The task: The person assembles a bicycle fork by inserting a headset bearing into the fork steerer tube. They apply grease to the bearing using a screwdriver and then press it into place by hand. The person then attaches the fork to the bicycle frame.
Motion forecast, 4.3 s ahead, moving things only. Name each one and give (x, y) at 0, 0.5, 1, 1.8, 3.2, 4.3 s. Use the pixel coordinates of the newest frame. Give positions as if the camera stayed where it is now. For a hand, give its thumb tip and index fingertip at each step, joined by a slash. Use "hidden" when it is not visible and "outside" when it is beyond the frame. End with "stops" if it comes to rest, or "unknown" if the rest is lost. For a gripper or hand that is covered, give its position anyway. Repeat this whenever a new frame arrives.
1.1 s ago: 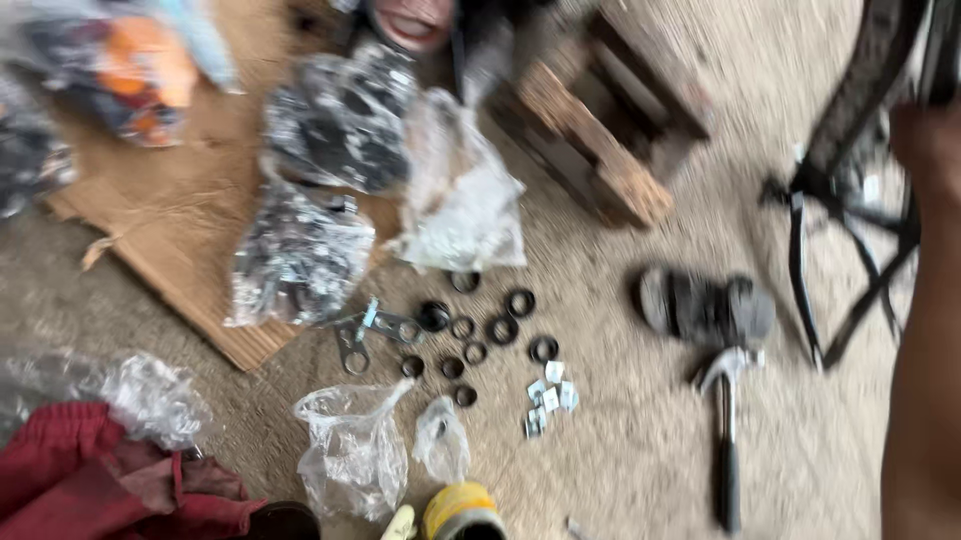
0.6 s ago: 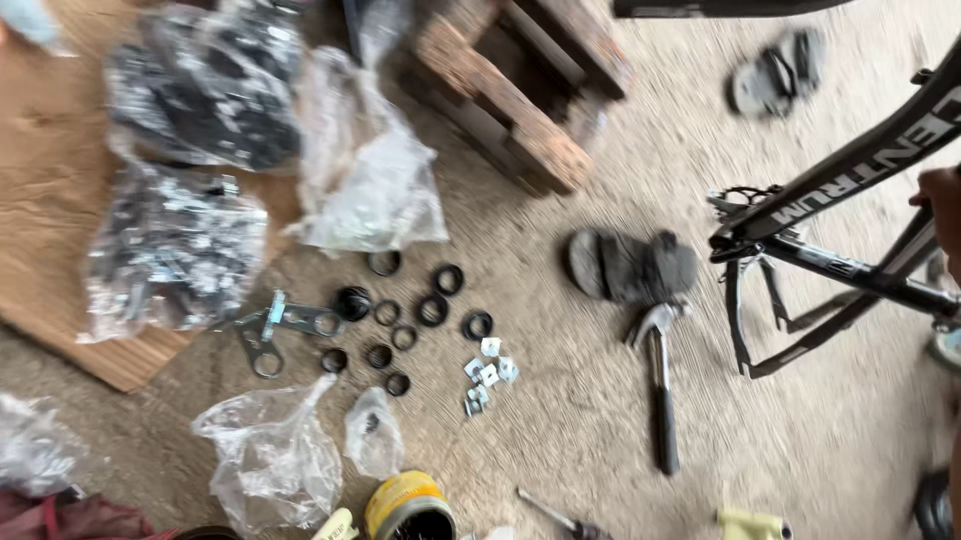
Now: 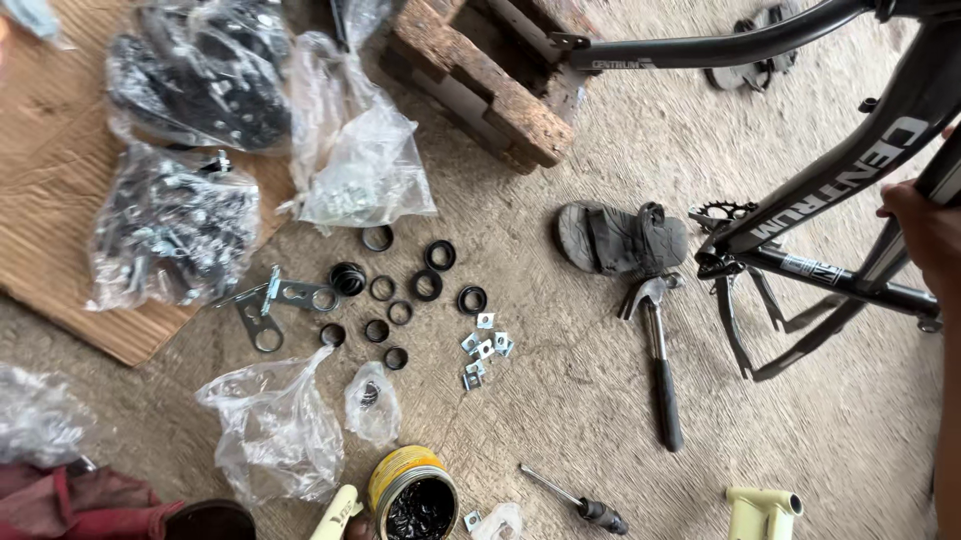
black Centrum bicycle frame: (841, 187) (763, 168) (713, 197) (873, 526) stops
cream bicycle fork: (338, 515) (340, 528) (335, 539) outside outside outside
cream Centrum bicycle frame: (763, 516) (763, 516) (763, 516) (763, 516) outside outside
left hand: outside/(338, 510) outside/(345, 517) outside/(353, 519) outside outside/(626, 536) outside/(636, 531)
right hand: (876, 179)/(883, 178) (800, 166)/(842, 136) (739, 196)/(791, 147) outside/(782, 514) outside outside

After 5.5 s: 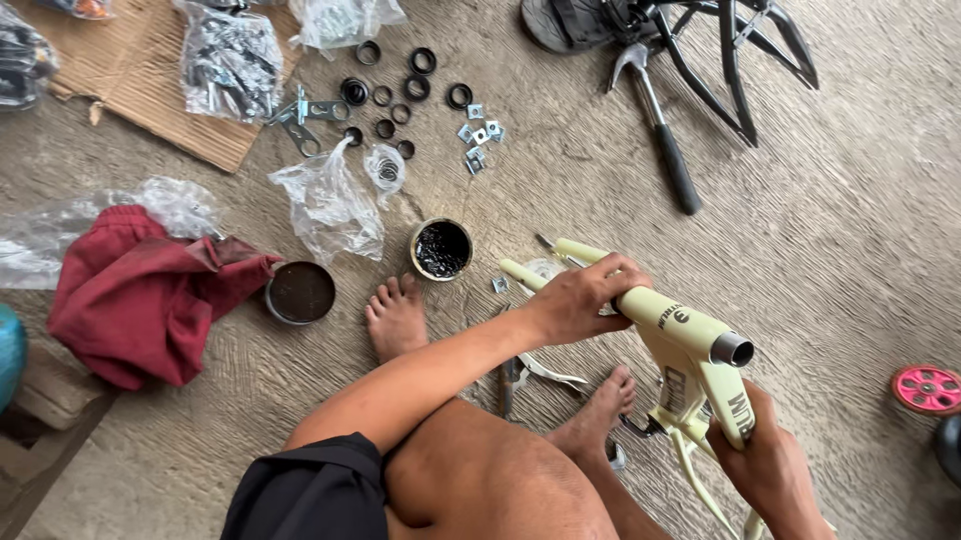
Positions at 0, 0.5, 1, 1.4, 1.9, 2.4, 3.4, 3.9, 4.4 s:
black Centrum bicycle frame: (706, 27) (706, 27) (706, 27) (706, 27) (706, 27) (706, 27) outside outside outside
cream bicycle fork: (589, 276) (591, 265) (605, 270) (609, 262) (620, 267) (618, 269) hidden hidden (520, 294)
cream Centrum bicycle frame: (698, 382) (696, 379) (696, 377) (699, 365) (705, 373) (702, 374) hidden hidden (575, 370)
left hand: (630, 327)/(652, 288) (627, 315)/(647, 274) (590, 306)/(607, 240) (588, 299)/(605, 235) (592, 301)/(613, 238) (585, 303)/(603, 243) outside outside outside
right hand: (710, 424)/(740, 382) (707, 418)/(739, 374) (712, 411)/(731, 375) (709, 403)/(730, 373) stops

